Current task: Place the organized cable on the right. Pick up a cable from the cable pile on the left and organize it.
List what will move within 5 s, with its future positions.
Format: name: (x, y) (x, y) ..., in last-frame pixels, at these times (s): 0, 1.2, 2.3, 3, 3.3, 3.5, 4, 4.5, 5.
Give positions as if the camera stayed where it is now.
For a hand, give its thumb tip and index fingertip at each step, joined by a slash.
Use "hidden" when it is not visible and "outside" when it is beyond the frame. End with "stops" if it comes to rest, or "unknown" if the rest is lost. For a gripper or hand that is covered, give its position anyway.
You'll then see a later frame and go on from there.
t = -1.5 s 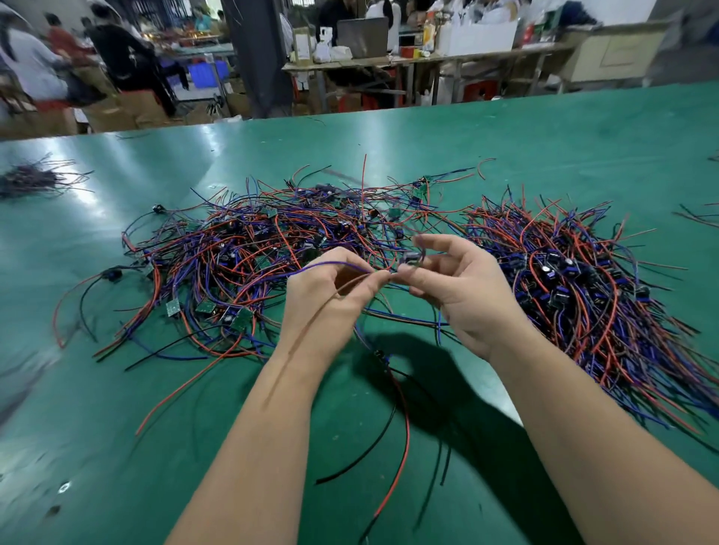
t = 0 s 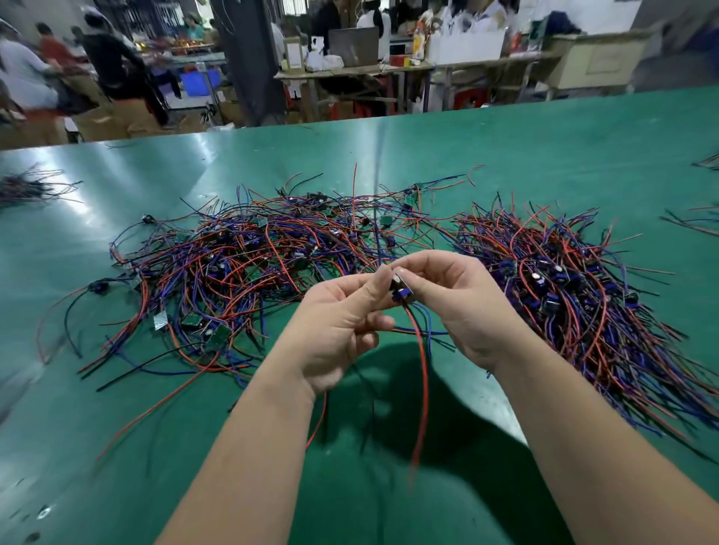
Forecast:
red, blue and black wired module: (400, 289) (440, 372) (422, 295) (451, 371) (434, 362) (399, 312) (481, 231) hidden hidden
left hand: (390, 273)/(404, 286) (446, 386)/(451, 383) (421, 289)/(422, 284) (467, 373)/(457, 364) (450, 356)/(436, 345) (409, 298)/(400, 300) (332, 288)/(338, 275) (343, 297)/(326, 294) (381, 269)/(324, 213)
right hand: (393, 272)/(386, 274) (484, 229)/(495, 246) (419, 261)/(415, 272) (496, 253)/(481, 247) (492, 226)/(472, 222) (454, 240)/(454, 212) (488, 230)/(480, 210) (462, 256)/(447, 248) (406, 256)/(393, 267)

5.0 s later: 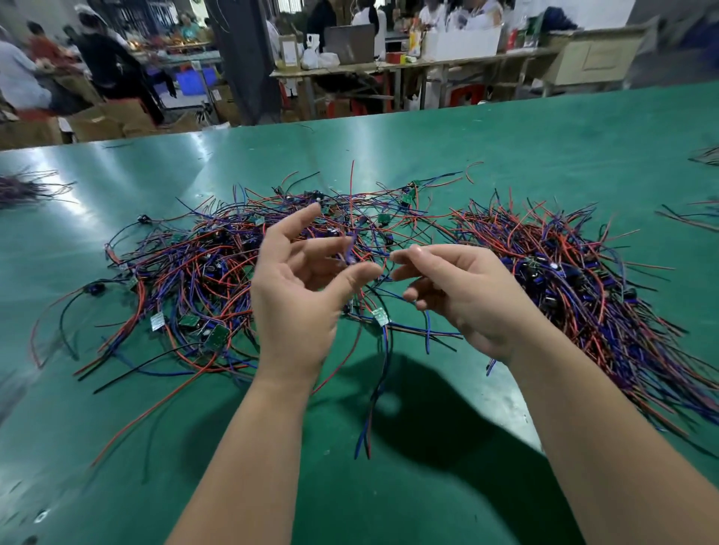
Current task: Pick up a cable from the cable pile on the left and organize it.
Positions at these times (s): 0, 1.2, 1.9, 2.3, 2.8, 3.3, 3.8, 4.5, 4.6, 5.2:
red, blue and black wired module: (349, 254) (415, 296) (436, 361) (430, 366) (390, 259) (415, 285) (440, 330) (461, 360) (422, 316) (463, 224)
left hand: (379, 266)/(321, 211) (418, 303)/(416, 298) (438, 378)/(440, 346) (429, 375)/(465, 351) (405, 274)/(373, 259) (430, 290)/(425, 288) (455, 339)/(446, 337) (469, 370)/(460, 370) (436, 319)/(434, 325) (369, 296)/(398, 278)
right hand: (404, 253)/(391, 264) (410, 269)/(411, 262) (464, 233)/(467, 230) (464, 226)/(450, 246) (417, 254)/(400, 254) (414, 267)/(413, 261) (458, 262)/(453, 259) (561, 210)/(562, 203) (554, 204)/(565, 192) (450, 228)/(454, 210)

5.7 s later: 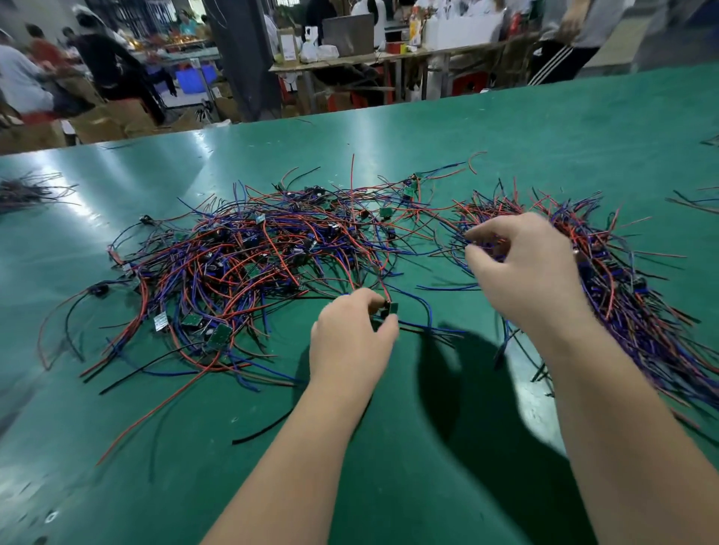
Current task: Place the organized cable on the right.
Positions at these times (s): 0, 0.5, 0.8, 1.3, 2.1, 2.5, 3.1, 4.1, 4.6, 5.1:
red, blue and black wired module: (385, 311) (422, 285) (424, 294) (449, 368) (314, 247) (412, 267) (461, 294) (400, 328) (497, 224) hidden
left hand: (394, 310)/(386, 300) (435, 288)/(410, 281) (432, 298)/(427, 294) (458, 380)/(474, 372) (330, 244)/(318, 241) (423, 281)/(408, 257) (394, 355)/(446, 308) (405, 313)/(402, 310) (349, 283)/(351, 278) (357, 296)/(325, 295)
right hand: (472, 244)/(464, 234) (412, 267)/(417, 267) (426, 258)/(424, 258) (456, 242)/(456, 238) (456, 246)/(453, 243) (417, 243)/(401, 262) (453, 244)/(453, 257) (525, 189)/(523, 198) (475, 223)/(481, 214) (452, 254)/(446, 246)

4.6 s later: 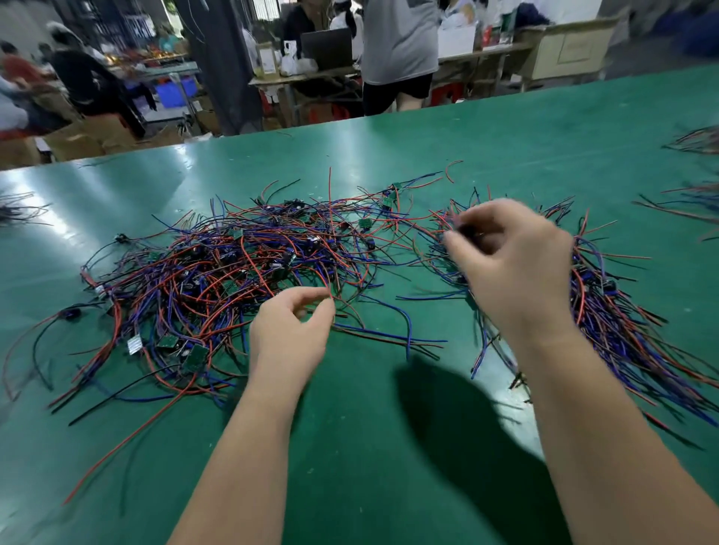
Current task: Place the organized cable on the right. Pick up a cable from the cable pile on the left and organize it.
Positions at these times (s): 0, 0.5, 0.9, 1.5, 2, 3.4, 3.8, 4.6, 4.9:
red, blue and black wired module: hidden (326, 316) (328, 285) (376, 274) (392, 270) hidden hidden hidden hidden
red, blue and black wired module: hidden hidden hidden hidden hidden (264, 316) (403, 264) (418, 234) (434, 232)
left hand: (327, 296)/(329, 290) (337, 308)/(306, 308) (339, 289)/(329, 286) (374, 294)/(384, 284) (374, 291)/(378, 289) (259, 296)/(259, 311) (299, 251)/(300, 259) (318, 261)/(316, 268) (357, 301)/(348, 312)
right hand: (447, 233)/(453, 224) (427, 263)/(422, 255) (372, 311)/(374, 328) (392, 268)/(385, 265) (403, 256)/(408, 252) (390, 303)/(369, 302) (349, 311)/(343, 283) (408, 240)/(406, 240) (434, 228)/(430, 224)

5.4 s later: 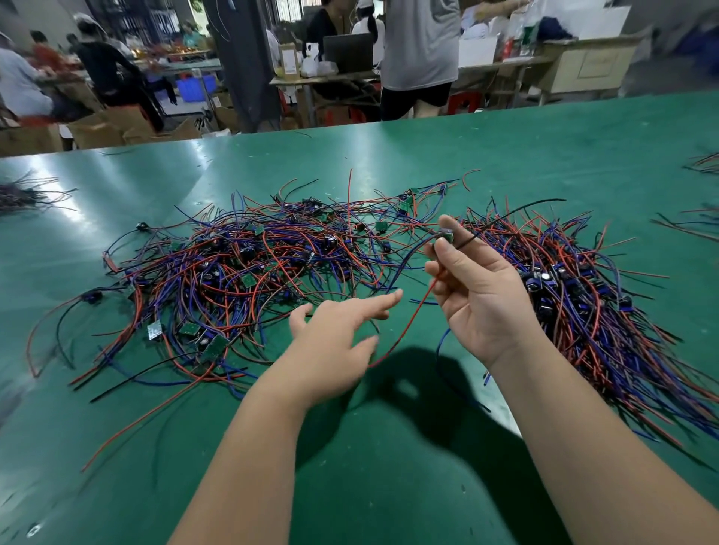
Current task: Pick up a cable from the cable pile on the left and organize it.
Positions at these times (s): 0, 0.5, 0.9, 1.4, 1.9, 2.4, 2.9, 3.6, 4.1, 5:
red, blue and black wired module: (446, 237) (420, 262) (386, 289) (363, 286) (377, 287) (385, 310) (397, 320) (394, 313) (331, 245) (406, 305)
left hand: (387, 336)/(412, 290) (338, 286)/(334, 304) (378, 270)/(404, 304) (350, 270)/(384, 280) (368, 264)/(414, 286) (383, 280)/(376, 344) (403, 310)/(401, 322) (401, 306)/(407, 297) (333, 284)/(318, 232) (405, 304)/(413, 317)
right hand: (437, 249)/(437, 221) (405, 265)/(406, 235) (375, 297)/(361, 263) (390, 312)/(355, 295) (391, 260)/(367, 286) (390, 298)/(375, 288) (407, 273)/(413, 280) (491, 238)/(461, 242) (418, 262)/(402, 281) (398, 284)/(401, 293)

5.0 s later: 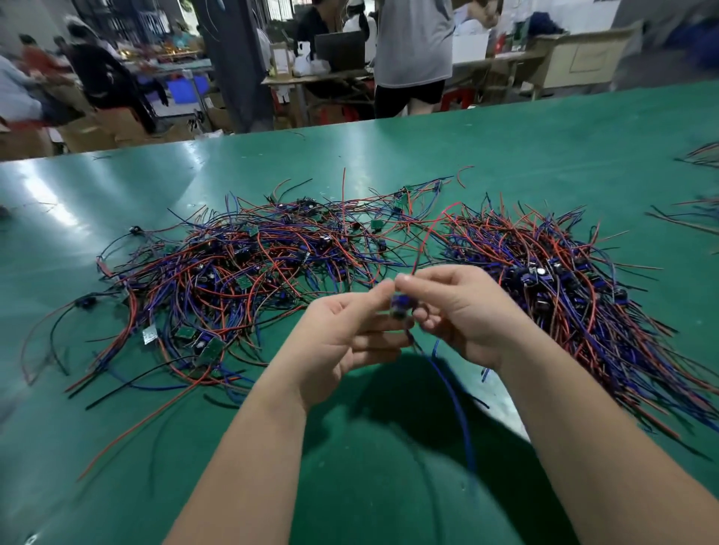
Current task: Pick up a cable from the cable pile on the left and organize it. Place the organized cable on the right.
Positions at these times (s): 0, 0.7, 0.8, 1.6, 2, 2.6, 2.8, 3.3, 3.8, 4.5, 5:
red, blue and black wired module: (402, 302) (390, 363) (376, 344) (432, 239) hidden hidden hidden hidden hidden hidden hidden
red, blue and black wired module: hidden hidden hidden hidden (241, 338) (301, 318) (385, 341) (376, 226) (328, 249) (404, 338) (419, 281)
left hand: (401, 302)/(410, 315) (407, 354)/(403, 364) (394, 327)/(389, 341) (356, 282)/(379, 279) (256, 331)/(260, 306) (335, 264)/(335, 252) (413, 344)/(417, 334) (363, 264)/(395, 316) (332, 255)/(357, 247) (372, 298)/(364, 277) (336, 253)/(360, 265)
right hand: (394, 282)/(397, 291) (473, 237)/(479, 232) (478, 236)/(492, 220) (427, 254)/(429, 213) (492, 247)/(490, 225) (402, 269)/(390, 282) (406, 265)/(385, 273) (459, 261)/(435, 225) (394, 309)/(382, 295) (383, 332)/(386, 331) (419, 263)/(414, 261)

